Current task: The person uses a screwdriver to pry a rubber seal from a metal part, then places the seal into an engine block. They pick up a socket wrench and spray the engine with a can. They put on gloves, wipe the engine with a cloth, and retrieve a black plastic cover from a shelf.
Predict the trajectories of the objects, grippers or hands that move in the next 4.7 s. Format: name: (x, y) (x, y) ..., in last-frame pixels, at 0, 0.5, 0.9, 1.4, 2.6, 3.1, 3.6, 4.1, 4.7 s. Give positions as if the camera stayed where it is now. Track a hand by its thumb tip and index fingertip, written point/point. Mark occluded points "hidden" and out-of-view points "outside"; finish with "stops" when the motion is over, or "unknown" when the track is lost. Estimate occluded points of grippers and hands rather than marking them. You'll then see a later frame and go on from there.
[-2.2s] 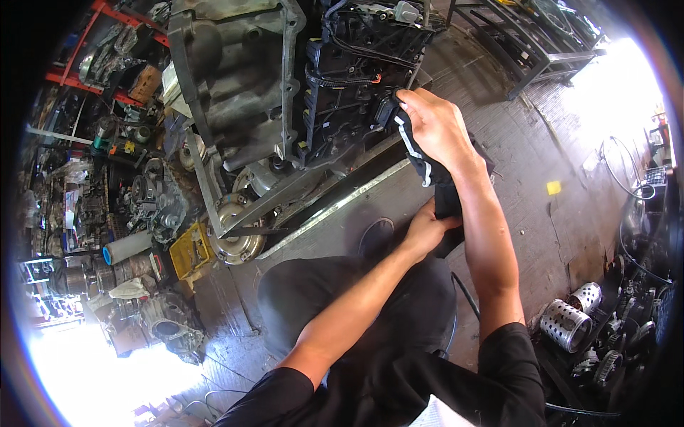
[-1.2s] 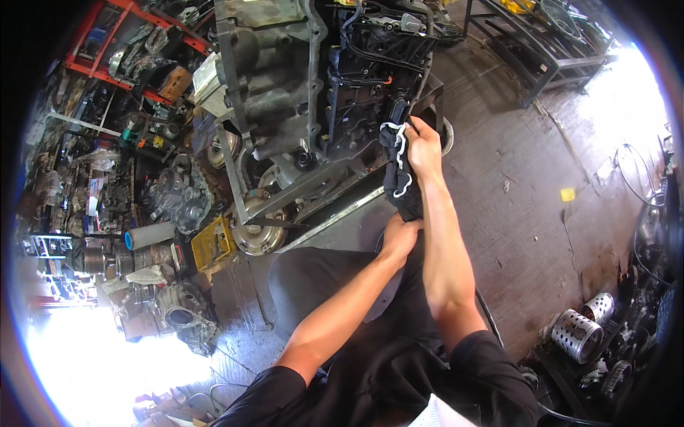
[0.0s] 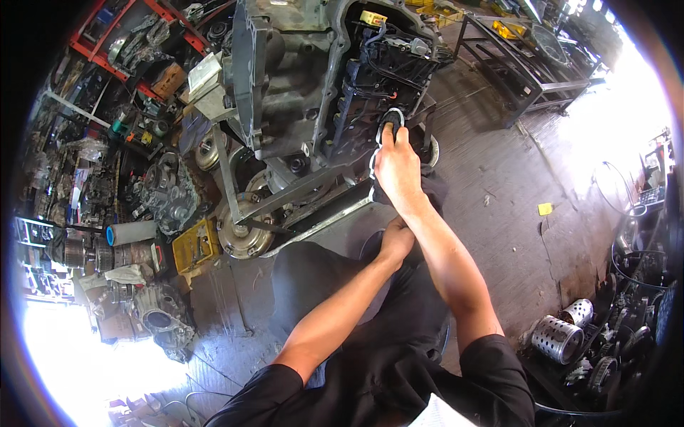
black cloth with white trim: (389, 171) (436, 216) (474, 278) (70, 363) hidden hidden hidden hidden hidden
left hand: (420, 220)/(423, 219) (470, 258)/(465, 249) (415, 294)/(430, 272) (78, 382)/(63, 342) outside (142, 415)/(145, 413) (133, 407)/(135, 406) (128, 390)/(128, 391) (111, 385)/(112, 385)
right hand: (384, 150)/(389, 124) (436, 204)/(438, 187) (543, 220)/(516, 221) (72, 381)/(51, 286) (96, 316)/(97, 312) (115, 357)/(117, 356) (109, 352)/(110, 352) (97, 350)/(98, 350) (101, 337)/(102, 337)

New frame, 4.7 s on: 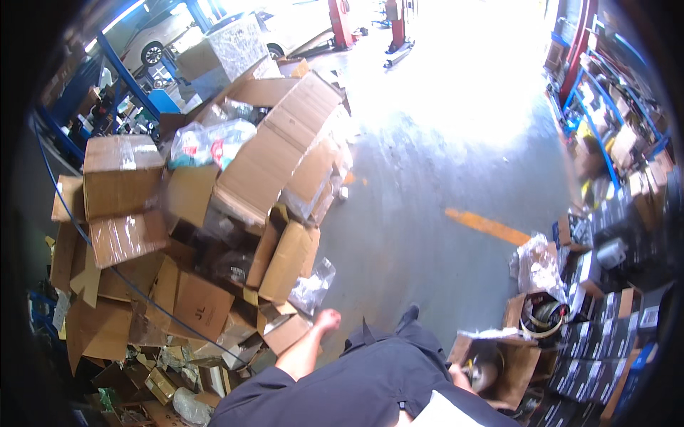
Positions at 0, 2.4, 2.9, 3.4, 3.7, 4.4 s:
left hand: (340, 317)/(340, 318) (359, 76)/(360, 78) (329, 56)/(331, 55) (311, 52)/(312, 51) (315, 55)/(316, 54) (262, 72)/(263, 72)
right hand: (444, 366)/(442, 370) (392, 52)/(392, 53) (368, 44)/(369, 45) (349, 44)/(350, 45) (305, 39)/(306, 40) (249, 57)/(249, 59)

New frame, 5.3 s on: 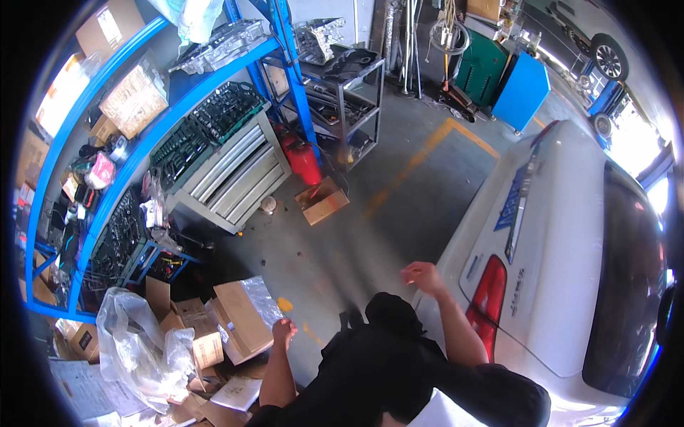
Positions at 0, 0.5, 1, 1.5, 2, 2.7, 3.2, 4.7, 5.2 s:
black plastic cover pan: (348, 64) (348, 64) (348, 64) (350, 54) (355, 47) (355, 72) (397, 152) outside outside
left hand: (291, 322)/(293, 320) (313, 280)/(315, 278) (311, 201)/(313, 203) (326, 91)/(322, 95) (326, 83)/(316, 85) (328, 106)/(310, 106) (391, 214)/(376, 218) outside outside
right hand: (404, 271)/(403, 273) (391, 149)/(392, 153) (384, 87)/(384, 90) (386, 60)/(388, 63) (385, 65)/(383, 65) (369, 94)/(368, 94) (354, 141)/(354, 145) outside outside

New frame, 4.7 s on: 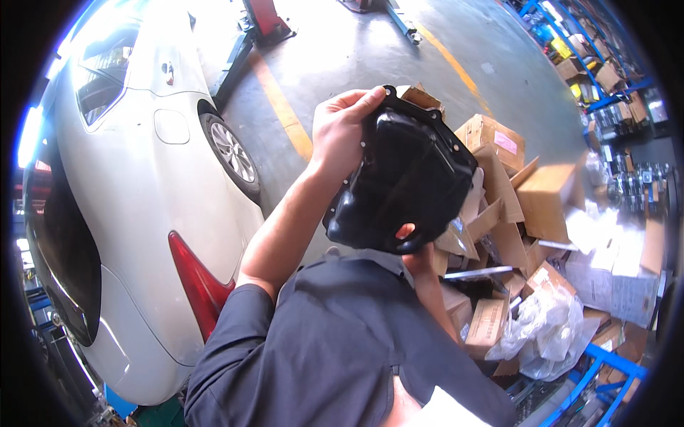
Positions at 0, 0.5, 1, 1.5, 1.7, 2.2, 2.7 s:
black plastic cover pan: (400, 175) (414, 60) (411, 22) outside outside outside (536, 24)
left hand: (379, 93)/(388, 97) (351, 25)/(361, 22) outside outside outside outside (521, 14)/(522, 17)
right hand: (424, 227)/(407, 222) (471, 107)/(457, 100) (462, 67)/(452, 63) (469, 23)/(462, 22) (476, 5)/(471, 6) (510, 10)/(508, 11) (554, 45)/(553, 45)

